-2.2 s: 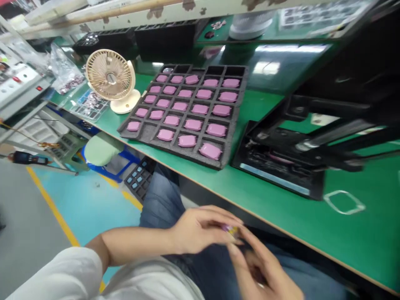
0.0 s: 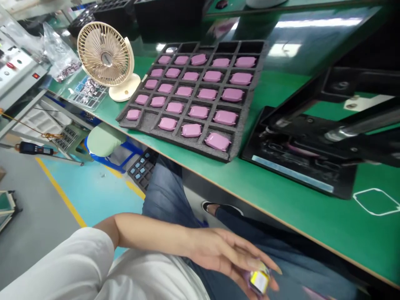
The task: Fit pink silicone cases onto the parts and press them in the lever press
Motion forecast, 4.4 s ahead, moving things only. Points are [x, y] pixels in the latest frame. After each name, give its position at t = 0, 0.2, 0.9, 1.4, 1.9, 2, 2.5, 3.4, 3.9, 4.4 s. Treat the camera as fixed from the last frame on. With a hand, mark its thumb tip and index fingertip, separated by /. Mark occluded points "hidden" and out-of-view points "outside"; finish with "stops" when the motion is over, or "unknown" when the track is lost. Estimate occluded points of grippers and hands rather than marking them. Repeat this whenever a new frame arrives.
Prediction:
pink watch body with yellow battery: [259, 281] [240, 246] [243, 258] [258, 256] [254, 255] [251, 253] [246, 234] [245, 256] [258, 231] [307, 178]
pink case cover: hidden hidden [252, 243] [264, 261] [260, 259] [257, 257] [249, 233] [247, 255] [260, 229] [309, 176]
black tweezers: hidden hidden [285, 274] outside outside outside [264, 271] [268, 262] [368, 284] hidden
left hand: [257, 269]/[276, 271] [237, 241]/[256, 239] [247, 258]/[243, 244] [263, 278]/[265, 242] [258, 282]/[263, 246] [256, 279]/[261, 243] [243, 227]/[242, 212] [242, 251]/[260, 252] [257, 227]/[277, 230] [316, 182]/[322, 175]

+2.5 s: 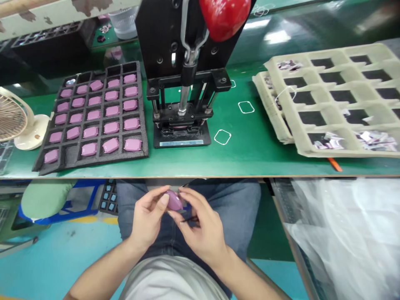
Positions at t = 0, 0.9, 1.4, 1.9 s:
pink watch body with yellow battery: [173, 202] [177, 218] [171, 196] [181, 144]
pink case cover: [174, 200] [177, 217] [171, 194] [181, 143]
black tweezers: [190, 219] [192, 210] [210, 189] hidden
left hand: [168, 198]/[166, 188] [174, 216]/[178, 209] [171, 193]/[178, 187] [183, 145]/[184, 140]
right hand: [177, 209]/[179, 196] [185, 207]/[179, 227] [201, 182]/[194, 176] unknown

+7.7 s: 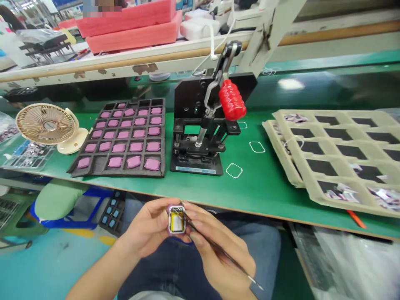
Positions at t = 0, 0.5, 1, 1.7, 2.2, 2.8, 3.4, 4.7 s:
pink watch body with yellow battery: [177, 220] [180, 221] [179, 216] [176, 214] [175, 219] [182, 228] [186, 229] [195, 242]
black tweezers: [217, 248] [223, 260] [228, 262] [296, 168] [330, 116] [218, 274] [206, 239] hidden
white square adhesive liner ring: [177, 218] [180, 220] [188, 216] [238, 149] [251, 135] [265, 118] stops
left hand: [169, 216]/[176, 201] [174, 218]/[179, 202] [172, 211]/[179, 200] [172, 206]/[179, 199] [171, 212]/[178, 206] [178, 226]/[183, 213] [183, 230]/[185, 214] [208, 251]/[194, 224]
right hand: [192, 232]/[191, 225] [193, 236]/[190, 230] [202, 233]/[202, 232] [271, 150]/[270, 147] [311, 110]/[288, 116] [193, 238]/[187, 228] [192, 228]/[198, 226] outside

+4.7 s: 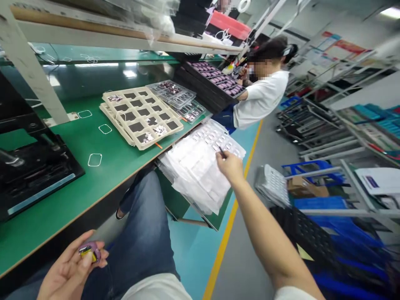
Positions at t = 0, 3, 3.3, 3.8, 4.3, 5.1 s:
pink watch body with yellow battery: [89, 253] [17, 293] [23, 290] [30, 289] [27, 282] [53, 286]
pink case cover: hidden [71, 248] [37, 278] [32, 286] [25, 280] [53, 284]
black tweezers: [223, 153] [99, 240] [71, 287] [75, 299] [70, 290] [77, 257]
left hand: [95, 251]/[89, 233] outside/[24, 267] outside/[19, 275] outside/[2, 295] [21, 291]/[12, 271] [48, 284]/[45, 271]
right hand: [218, 156]/[217, 157] [77, 261]/[72, 242] [57, 279]/[24, 287] [68, 274]/[36, 287] [63, 272]/[38, 272] [49, 268]/[69, 280]

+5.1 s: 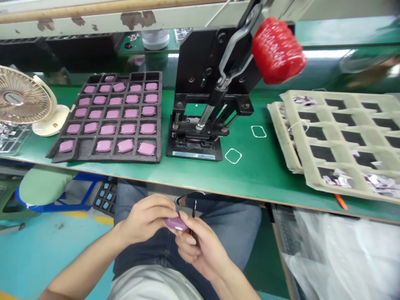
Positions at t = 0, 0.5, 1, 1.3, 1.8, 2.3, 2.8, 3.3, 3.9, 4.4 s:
pink watch body with yellow battery: [176, 224] [177, 225] [192, 241] [189, 240] [188, 239] [189, 223] [186, 223] [188, 226] [187, 224] [190, 221]
pink case cover: [176, 223] [177, 223] [192, 239] [190, 238] [188, 238] [189, 222] [186, 221] [189, 225] [187, 223] [190, 219]
black tweezers: [194, 223] [392, 191] [374, 166] [369, 168] [397, 159] outside outside outside [385, 153] [221, 226]
left hand: [172, 217]/[183, 214] [176, 224]/[178, 224] [194, 241]/[194, 242] [192, 240]/[192, 242] [189, 240]/[190, 242] [192, 225]/[192, 223] [188, 224]/[187, 221] [191, 228]/[190, 226] [189, 227]/[188, 224] [193, 222]/[195, 216]
right hand: [181, 212]/[177, 228] [346, 181]/[339, 185] [353, 177]/[359, 179] [348, 182]/[364, 183] [367, 166]/[352, 162] [350, 157]/[346, 150] [367, 160]/[369, 159] [364, 150]/[380, 156] [344, 148]/[350, 151] [206, 221]/[194, 205]

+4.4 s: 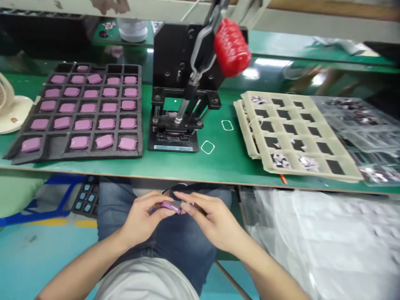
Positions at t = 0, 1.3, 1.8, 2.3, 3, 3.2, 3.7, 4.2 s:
pink watch body with yellow battery: [171, 208] [165, 216] [163, 211] [160, 212] [165, 202] [174, 161] [178, 146] [165, 157]
pink case cover: [171, 206] [165, 215] [163, 210] [160, 211] [165, 201] [174, 160] [178, 145] [165, 156]
black tweezers: [197, 208] [183, 228] [178, 236] [179, 206] [185, 207] [215, 191] [224, 92] [190, 156]
press lever with red handle: [231, 47] [231, 47] [231, 47] [231, 47] [231, 47] [231, 47] [218, 63] hidden
left hand: [174, 208]/[175, 202] [162, 216]/[169, 209] [160, 210]/[166, 204] [163, 212]/[166, 207] [163, 202]/[173, 194] [172, 167]/[178, 161] [173, 150]/[178, 150] [159, 158]/[170, 149]
right hand: [185, 205]/[174, 193] [177, 216]/[177, 218] [183, 214]/[171, 209] [165, 211]/[157, 211] [169, 201]/[160, 194] [199, 181]/[189, 178] [204, 64]/[196, 40] [187, 130]/[182, 131]

